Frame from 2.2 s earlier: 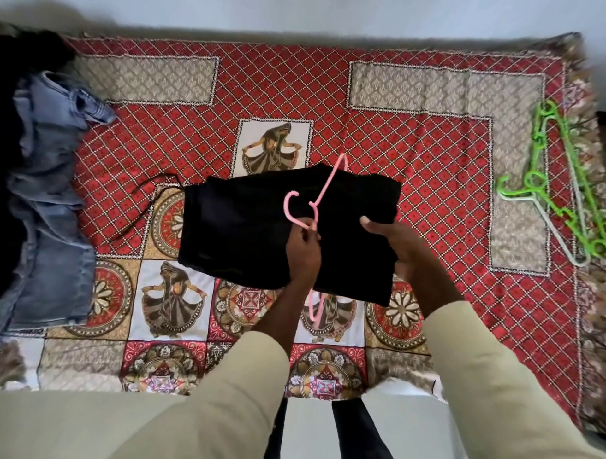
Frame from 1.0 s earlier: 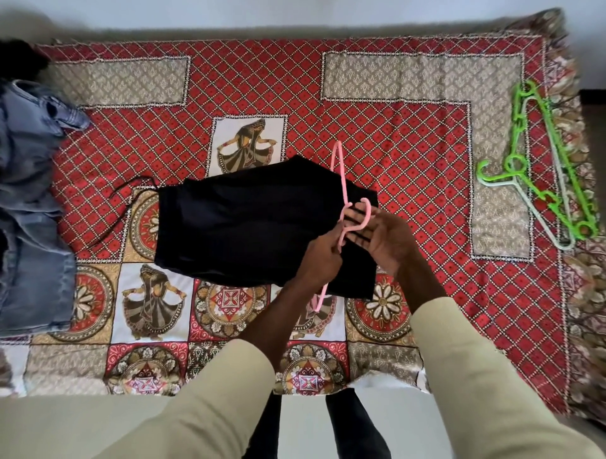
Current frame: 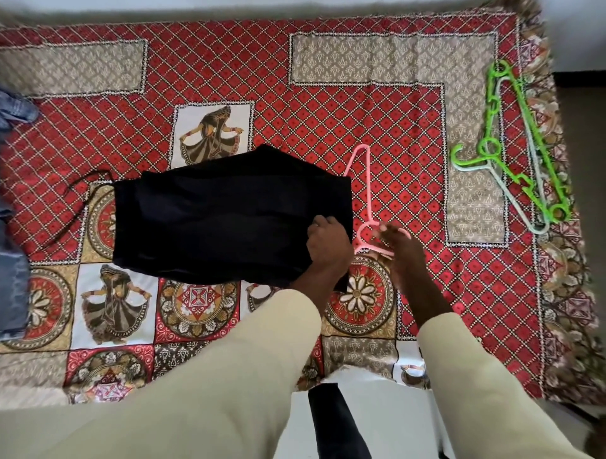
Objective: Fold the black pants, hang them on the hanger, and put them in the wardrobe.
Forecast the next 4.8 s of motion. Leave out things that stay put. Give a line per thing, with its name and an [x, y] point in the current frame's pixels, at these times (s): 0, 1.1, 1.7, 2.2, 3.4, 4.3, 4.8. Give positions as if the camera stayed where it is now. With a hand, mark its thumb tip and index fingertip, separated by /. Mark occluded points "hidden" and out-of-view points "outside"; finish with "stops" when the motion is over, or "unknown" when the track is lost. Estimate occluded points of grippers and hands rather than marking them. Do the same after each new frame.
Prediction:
black drawstring pants: [235, 220] [220, 213] [239, 225] [202, 238] hidden hidden hidden
pink plastic hanger: [361, 235] [173, 209] [155, 200] [112, 180] hidden hidden hidden
left hand: [350, 242]/[324, 228] [166, 177]/[187, 185] [164, 180]/[170, 180] [124, 137]/[123, 140] unknown
right hand: [379, 232]/[378, 230] [261, 185]/[261, 173] [313, 239]/[332, 236] [161, 164]/[179, 190] unknown

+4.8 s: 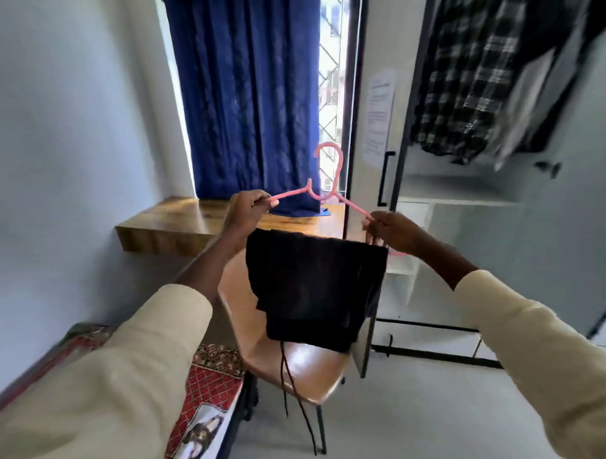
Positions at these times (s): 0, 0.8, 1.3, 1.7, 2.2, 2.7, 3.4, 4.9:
black drawstring pants: [314, 286] [515, 192] [475, 97] [462, 55] [452, 17] [446, 23] [446, 27] hidden
pink plastic hanger: [319, 197] [541, 111] [499, 26] outside outside outside outside hidden
left hand: [277, 203]/[275, 208] [479, 142]/[467, 142] [452, 79]/[430, 92] [458, 60]/[446, 37] [443, 37]/[438, 16] [432, 48]/[433, 35] [439, 47]/[420, 44] [440, 453]/outside
right hand: [368, 223]/[369, 237] outside [535, 39]/[534, 44] outside outside outside [467, 1]/[467, 3] [422, 386]/[419, 391]

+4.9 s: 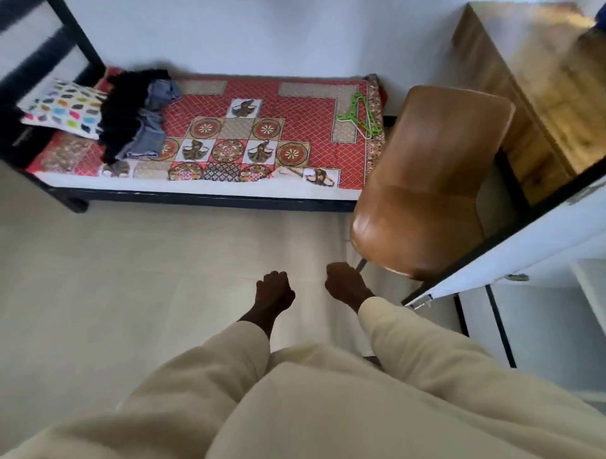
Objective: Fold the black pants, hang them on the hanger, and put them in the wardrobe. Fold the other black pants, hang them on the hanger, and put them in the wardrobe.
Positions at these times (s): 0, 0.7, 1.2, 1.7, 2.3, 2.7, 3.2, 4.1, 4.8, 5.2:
black trousers: [123, 109] [123, 109] [123, 109] [123, 109] [123, 109] [123, 109] [121, 105] [114, 89] [85, 6] [122, 13]
left hand: [285, 289]/[282, 284] [184, 205]/[182, 207] [126, 162]/[130, 166] [99, 124]/[103, 129] [98, 96]/[99, 100] [103, 109]/[105, 109] [104, 92]/[103, 98] [96, 57]/[105, 64] outside outside
right hand: [336, 279]/[333, 279] [222, 183]/[222, 187] [174, 143]/[177, 148] [142, 111]/[142, 115] [135, 91]/[139, 94] [127, 99]/[128, 104] [112, 88]/[113, 94] [104, 63]/[119, 80] outside outside

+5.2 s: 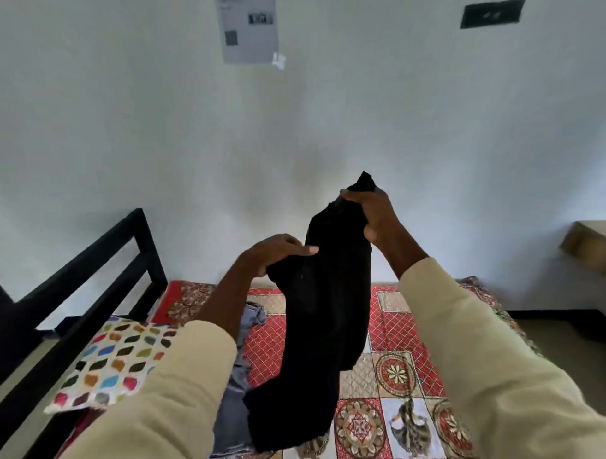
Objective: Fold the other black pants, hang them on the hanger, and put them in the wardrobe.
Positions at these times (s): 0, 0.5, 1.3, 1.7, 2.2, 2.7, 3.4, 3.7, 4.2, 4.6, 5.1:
black trousers: [320, 317] [350, 320] [381, 292] [370, 299] [365, 333] [365, 325] [368, 294] [352, 264] [364, 250] [393, 266] [392, 264]
left hand: [318, 252]/[308, 259] [287, 225]/[281, 226] [341, 205]/[330, 204] [323, 208]/[309, 211] [367, 266]/[357, 264] [377, 228]/[373, 242] [368, 161]/[384, 151] [355, 141]/[366, 125] [346, 145]/[343, 126] [387, 135]/[379, 137] [363, 140]/[354, 144]
right hand: [338, 197]/[344, 194] [448, 267]/[451, 269] [468, 215]/[494, 212] [443, 203]/[446, 205] [389, 261]/[394, 260] [382, 245]/[375, 246] [361, 227]/[378, 204] [397, 188]/[411, 177] [374, 150]/[371, 139] [394, 174]/[388, 163] [447, 241]/[442, 236]

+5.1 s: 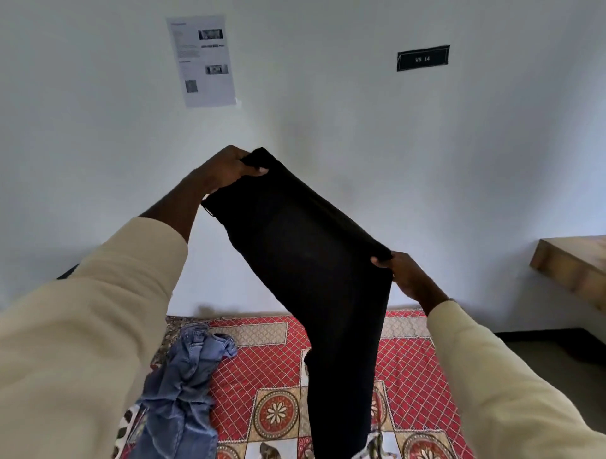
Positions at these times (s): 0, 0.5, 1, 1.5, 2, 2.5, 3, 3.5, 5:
black trousers: [327, 289] [374, 328] [316, 417] [303, 427] [325, 428] [325, 428] [325, 428] [337, 423] [351, 416]
left hand: [269, 173]/[261, 178] [281, 290]/[276, 294] [239, 376]/[231, 386] [224, 390]/[213, 395] [245, 412]/[240, 399] [307, 422]/[308, 404] [408, 434]/[401, 421] [410, 411]/[407, 400] [429, 430]/[420, 416]
right hand: [370, 263]/[369, 259] [410, 271]/[420, 280] [330, 368]/[338, 374] [302, 378]/[305, 371] [273, 411]/[279, 400] [335, 419]/[339, 413] outside/[455, 436] [465, 398]/[465, 399] [474, 412]/[478, 417]

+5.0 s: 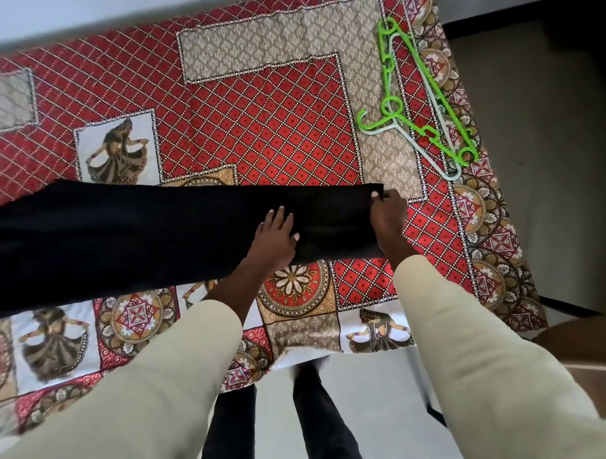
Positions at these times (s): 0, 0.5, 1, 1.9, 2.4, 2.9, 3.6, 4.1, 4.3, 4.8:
black trousers: [170, 237] [175, 233] [189, 221] [47, 247] [45, 245] [18, 252] [18, 252] [40, 239] [50, 241] [67, 241]
left hand: [295, 233]/[287, 210] [308, 223]/[294, 200] [313, 201]/[300, 194] outside outside [4, 272]/[14, 272] outside outside outside [50, 277]/[27, 239]
right hand: [374, 193]/[379, 196] [360, 197]/[361, 190] [379, 183]/[385, 177] [77, 247]/[82, 234] [76, 270]/[82, 250] [64, 215]/[69, 192] [44, 226]/[37, 212] outside [16, 260]/[10, 246] [170, 240]/[189, 236]

